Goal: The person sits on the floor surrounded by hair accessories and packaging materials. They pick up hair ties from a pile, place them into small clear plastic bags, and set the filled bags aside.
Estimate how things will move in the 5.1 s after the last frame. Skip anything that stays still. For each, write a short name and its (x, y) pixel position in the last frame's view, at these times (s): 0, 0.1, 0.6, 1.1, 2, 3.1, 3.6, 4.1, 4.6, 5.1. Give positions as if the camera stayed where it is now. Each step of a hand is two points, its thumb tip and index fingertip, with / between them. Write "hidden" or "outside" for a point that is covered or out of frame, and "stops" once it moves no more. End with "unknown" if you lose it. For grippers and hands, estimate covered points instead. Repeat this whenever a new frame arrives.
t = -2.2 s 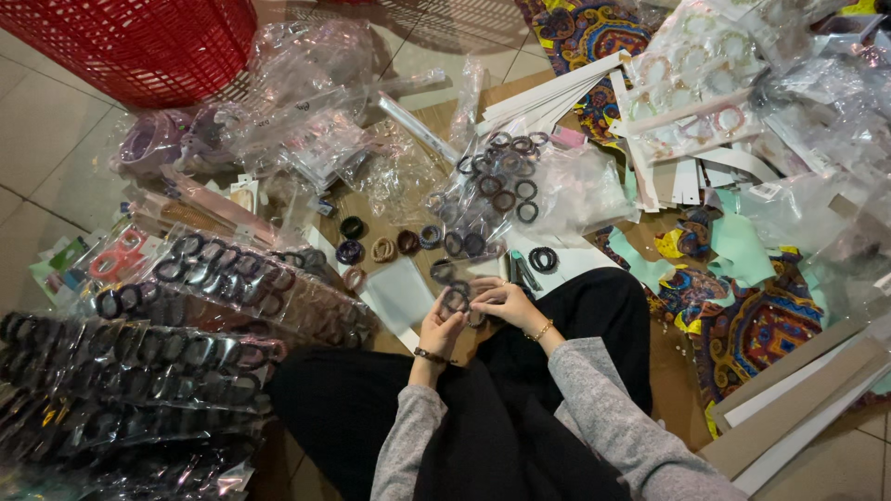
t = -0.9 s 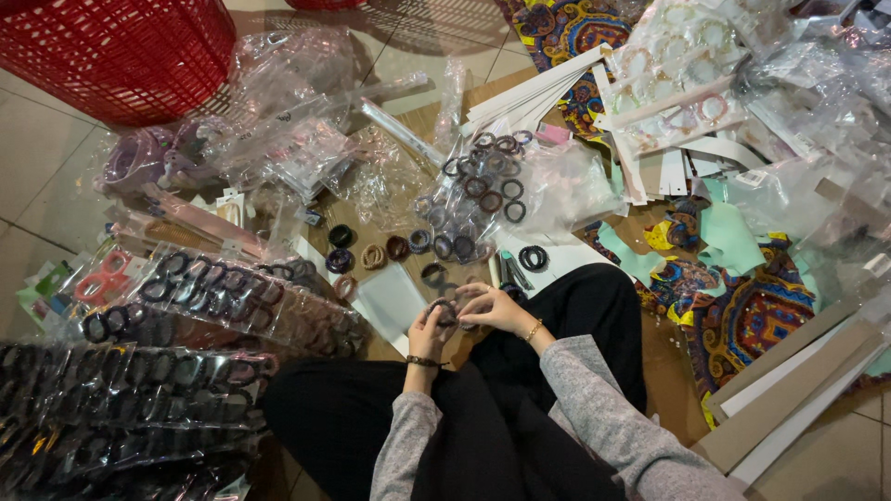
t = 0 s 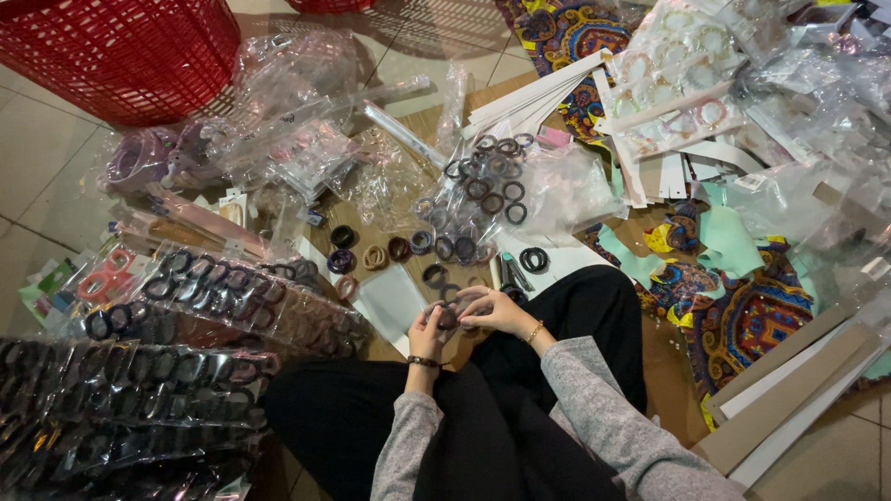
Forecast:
small clear plastic bag: (452, 313) (453, 312) (449, 306) (450, 306) (451, 305) (435, 298) (446, 302) (437, 304) (453, 303) (472, 314)
brown spiral hair tie: (443, 316) (442, 316) (432, 317) (433, 316) (435, 318) (417, 310) (431, 313) (426, 316) (439, 316) (461, 321)
navy spiral hair tie: hidden hidden hidden hidden hidden hidden (476, 268) (483, 264) (471, 278) (457, 298)
left hand: (440, 304)/(442, 300) (438, 304)/(440, 301) (423, 306)/(425, 303) (423, 306)/(427, 304) (426, 305)/(429, 303) (407, 300)/(407, 300) (412, 303)/(423, 299) (404, 310)/(412, 302) (419, 302)/(430, 293) (447, 303)/(456, 297)
right hand: (461, 324)/(458, 317) (462, 320)/(459, 313) (469, 292)/(466, 281) (470, 292)/(468, 282) (470, 292)/(468, 283) (464, 279)/(466, 273) (481, 268)/(489, 260) (492, 269)/(502, 263) (475, 278)/(486, 271) (471, 298)/(467, 285)

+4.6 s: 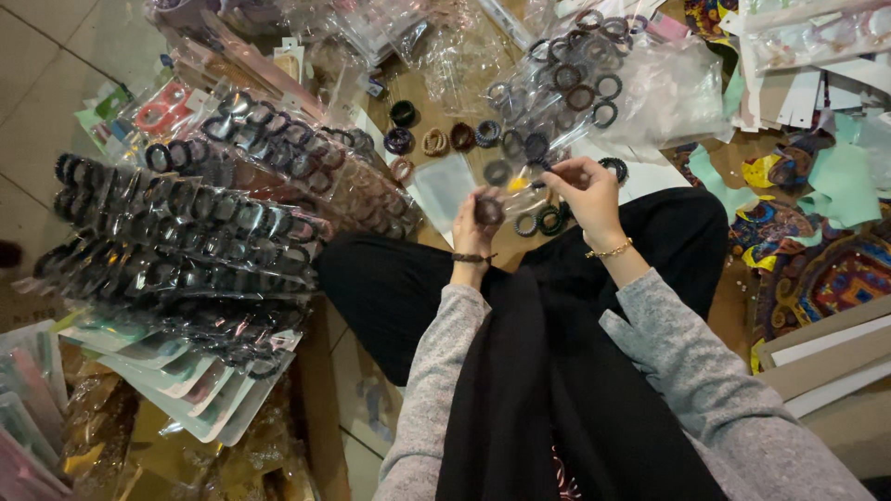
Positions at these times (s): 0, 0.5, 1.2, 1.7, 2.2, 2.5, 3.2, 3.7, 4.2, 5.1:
small clear plastic bag: (507, 200) (527, 213) (531, 217) (526, 232) (528, 231) (526, 235) (530, 235) (484, 211) (493, 213) (526, 225)
brown spiral hair tie: (489, 212) (511, 221) (513, 229) (507, 245) (510, 246) (509, 250) (510, 252) (481, 222) (488, 224) (505, 238)
navy spiral hair tie: (537, 171) (519, 191) (520, 201) (514, 219) (517, 219) (514, 223) (514, 225) (463, 206) (469, 207) (503, 216)
left hand: (470, 193)/(483, 186) (501, 199)/(510, 195) (504, 195)/(516, 204) (511, 214)/(508, 222) (509, 213)/(507, 214) (509, 213)/(507, 213) (508, 211)/(510, 210) (448, 186)/(439, 214) (455, 196)/(460, 198) (495, 192)/(492, 194)
right hand: (542, 172)/(556, 166) (535, 193)/(533, 178) (537, 202)/(528, 191) (527, 224)/(524, 208) (527, 228)/(528, 216) (531, 220)/(528, 215) (543, 213)/(529, 213) (624, 179)/(575, 177) (630, 178)/(586, 176) (584, 180)/(557, 170)

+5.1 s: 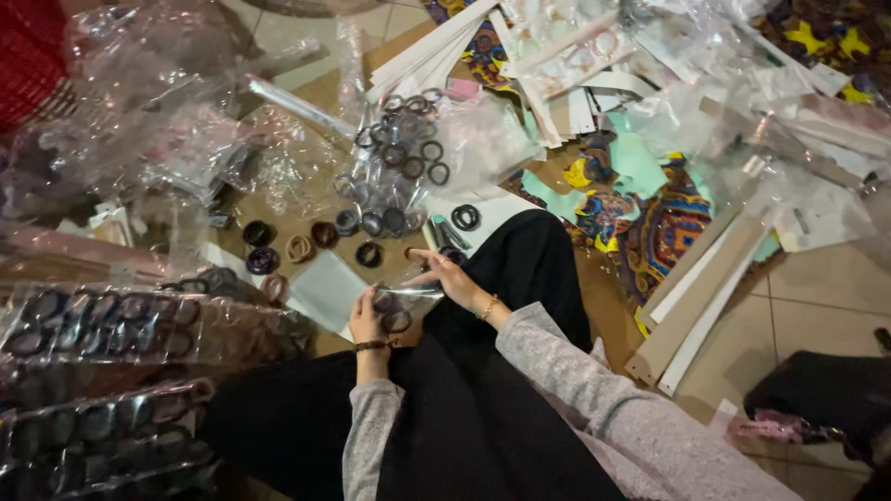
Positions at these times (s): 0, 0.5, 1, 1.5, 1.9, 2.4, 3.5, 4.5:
small clear plastic bag: (405, 305) (421, 308) (417, 297) (417, 291) (413, 292) (426, 300) (408, 284) (399, 159)
brown spiral hair tie: (395, 320) (411, 326) (410, 315) (410, 307) (417, 299) (439, 301) (424, 285) hidden
navy spiral hair tie: (386, 301) (402, 304) (401, 295) (395, 290) (395, 290) (418, 311) (404, 290) hidden
left hand: (368, 283)/(368, 284) (392, 284)/(392, 284) (389, 279)/(391, 278) (382, 279)/(383, 282) (375, 286)/(383, 275) (405, 288)/(399, 283) (377, 290)/(375, 281) (362, 310)/(362, 307)
right hand: (432, 253)/(409, 249) (437, 260)/(416, 242) (440, 252)/(415, 243) (441, 252)/(413, 274) (427, 272)/(425, 272) (426, 270)/(424, 263) (418, 256)/(417, 252) (436, 292)/(444, 295)

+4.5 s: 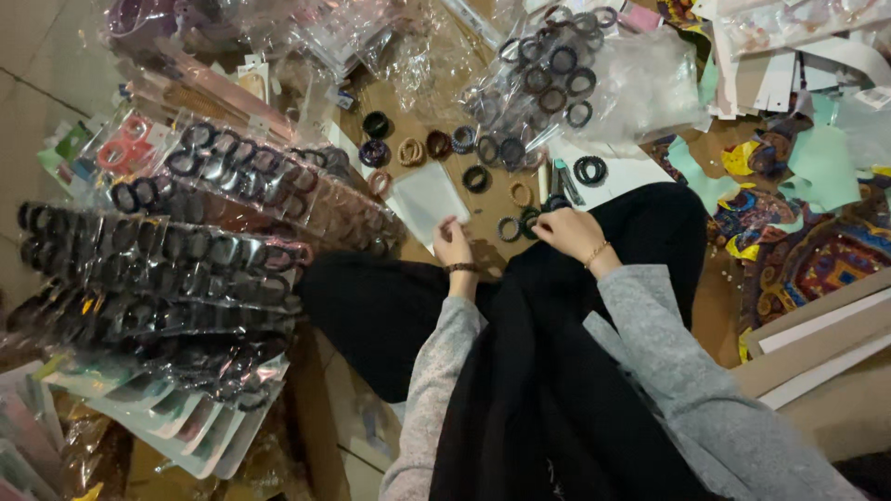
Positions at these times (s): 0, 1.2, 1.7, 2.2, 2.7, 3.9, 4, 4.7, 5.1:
small clear plastic bag: (429, 203) (429, 203) (434, 223) (452, 213) (462, 217) (505, 238) (508, 238) (513, 224) (459, 225)
left hand: (453, 222)/(454, 219) (473, 246)/(435, 228) (445, 235)/(437, 221) (460, 219)/(464, 211) (467, 227)/(471, 226) (491, 232)/(496, 233) (488, 229)/(494, 228) (514, 233)/(489, 199) (461, 215)/(456, 214)
right hand: (535, 228)/(541, 234) (533, 229)/(538, 231) (533, 228)/(537, 231) (531, 228)/(536, 229) (529, 223)/(531, 212) (525, 239)/(524, 233) (524, 236)/(523, 231) (528, 218)/(522, 215) (521, 227)/(522, 223)

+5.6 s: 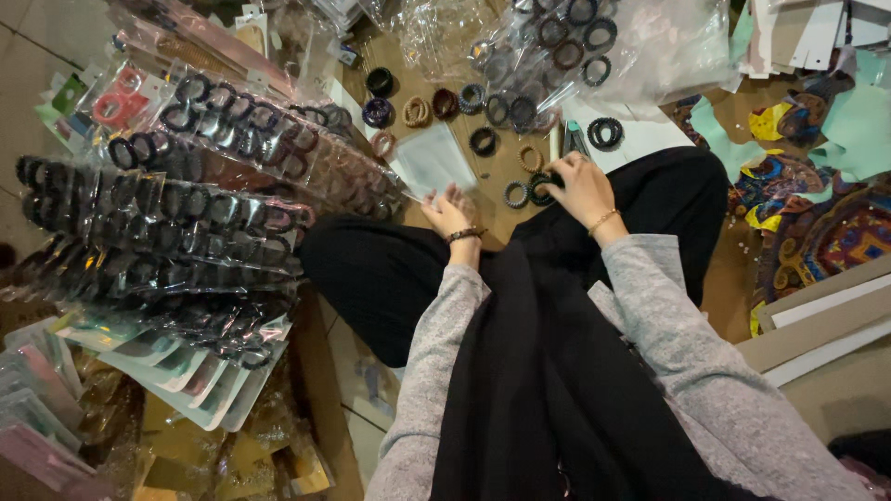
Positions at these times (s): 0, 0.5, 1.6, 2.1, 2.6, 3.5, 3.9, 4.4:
purple spiral hair tie: (569, 171) (569, 171) (569, 171) (569, 171) (569, 171) (564, 168) (566, 165) (578, 152)
right hand: (550, 185)/(548, 172) (548, 186)/(551, 176) (609, 138)/(609, 125) (592, 149)/(585, 141) (516, 215)/(517, 203) (568, 172)/(568, 160) (570, 166)/(571, 159) (575, 158)/(581, 142)

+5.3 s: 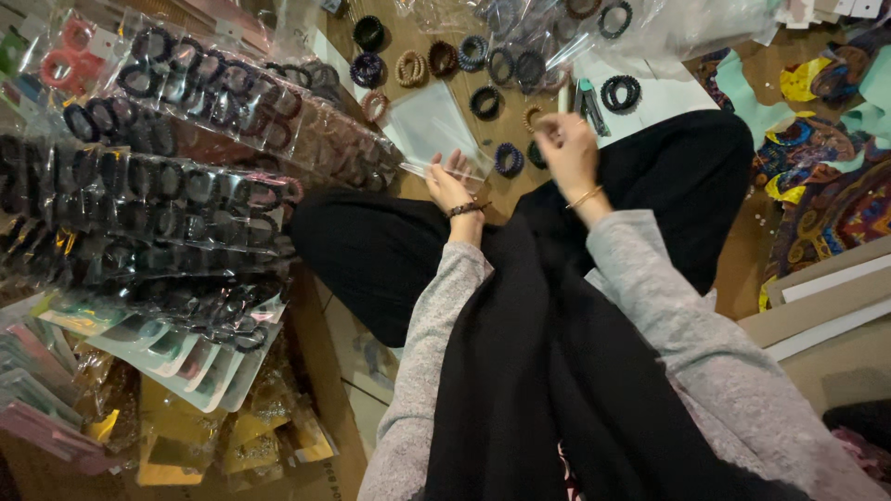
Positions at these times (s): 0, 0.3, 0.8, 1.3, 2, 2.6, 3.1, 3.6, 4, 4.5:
dark green spiral hair tie: (572, 142) (572, 142) (582, 127) (543, 116) stops
right hand: (537, 135)/(539, 125) (588, 125)/(580, 116) (588, 119)/(582, 113) (552, 106)/(558, 101) (551, 108)/(560, 106) (561, 114)/(561, 110) (556, 121)/(553, 115) (554, 125)/(550, 119) (543, 130)/(537, 126) (509, 180)/(525, 189)

